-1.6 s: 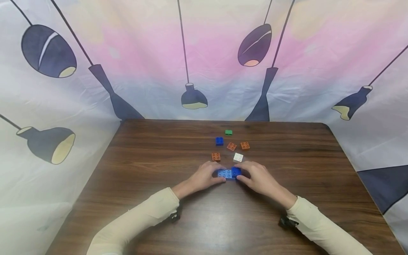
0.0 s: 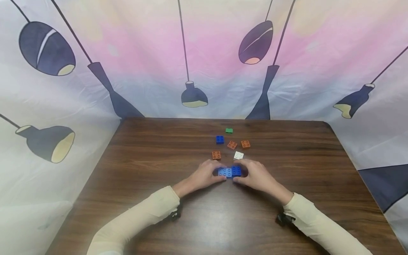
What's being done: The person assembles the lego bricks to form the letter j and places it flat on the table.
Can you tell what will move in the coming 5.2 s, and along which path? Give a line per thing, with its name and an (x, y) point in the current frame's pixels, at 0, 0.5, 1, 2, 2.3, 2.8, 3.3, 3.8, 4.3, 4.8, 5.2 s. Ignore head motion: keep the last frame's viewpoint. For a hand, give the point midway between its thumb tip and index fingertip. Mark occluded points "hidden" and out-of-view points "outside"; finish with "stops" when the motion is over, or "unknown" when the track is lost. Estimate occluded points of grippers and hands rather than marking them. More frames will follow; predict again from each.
orange square lego brick: (216, 154) (216, 154) (216, 154) (216, 154) (217, 156) (216, 157) (218, 163) (218, 168) stops
left hand: (222, 174) (222, 174) (222, 169) (214, 157) (214, 158) (213, 158) (215, 165) (216, 170) stops

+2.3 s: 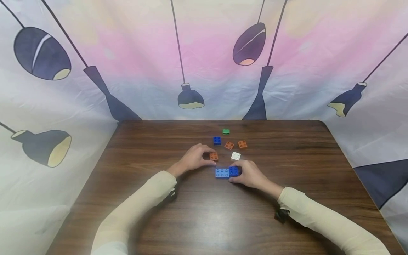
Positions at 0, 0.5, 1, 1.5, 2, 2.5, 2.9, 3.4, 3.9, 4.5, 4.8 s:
orange square lego brick: (214, 157) (213, 157) (215, 163) (215, 169) stops
left hand: (211, 159) (210, 159) (212, 165) (213, 171) (213, 173) (213, 173) (213, 174) (213, 174) (213, 173) (218, 173) (219, 173)

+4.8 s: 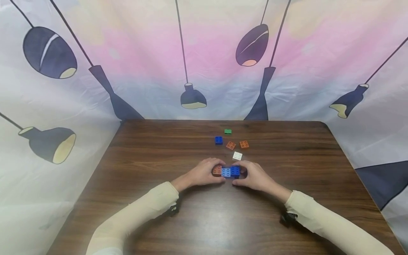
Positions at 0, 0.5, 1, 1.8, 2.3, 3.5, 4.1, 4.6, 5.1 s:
white square lego brick: (237, 156) (237, 156) (237, 156) (237, 155) (238, 155) (239, 156) (239, 160) (237, 166) (235, 168)
right hand: (227, 175) (236, 165) (237, 154) (232, 157) (232, 158) (233, 157) (233, 161) (231, 167) (230, 169)

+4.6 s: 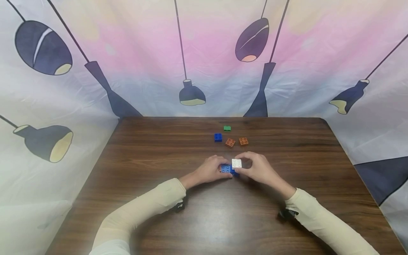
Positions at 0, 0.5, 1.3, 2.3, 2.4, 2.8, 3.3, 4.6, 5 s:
right hand: (231, 165) (229, 166) (229, 167) (229, 168) (229, 169) (229, 168) (232, 161) (239, 140) (238, 139)

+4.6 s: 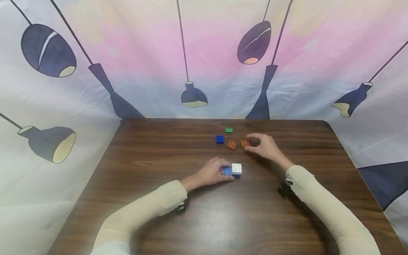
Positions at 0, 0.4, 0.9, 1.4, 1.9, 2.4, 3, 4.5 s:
orange square lego brick: (245, 143) (245, 143) (245, 143) (247, 142) (247, 141) (244, 146) (240, 156) (238, 165)
right hand: (241, 142) (239, 141) (240, 143) (241, 143) (240, 142) (237, 146) (233, 156) (231, 167)

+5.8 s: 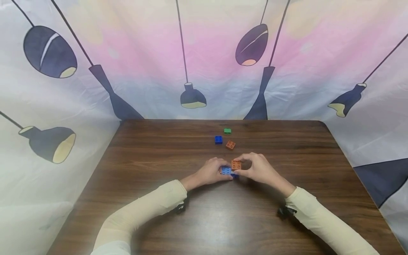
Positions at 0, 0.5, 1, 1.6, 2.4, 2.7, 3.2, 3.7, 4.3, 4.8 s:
right hand: (229, 167) (229, 166) (235, 155) (231, 146) (225, 144) (224, 144) (225, 145) (226, 145) (229, 145) (231, 148)

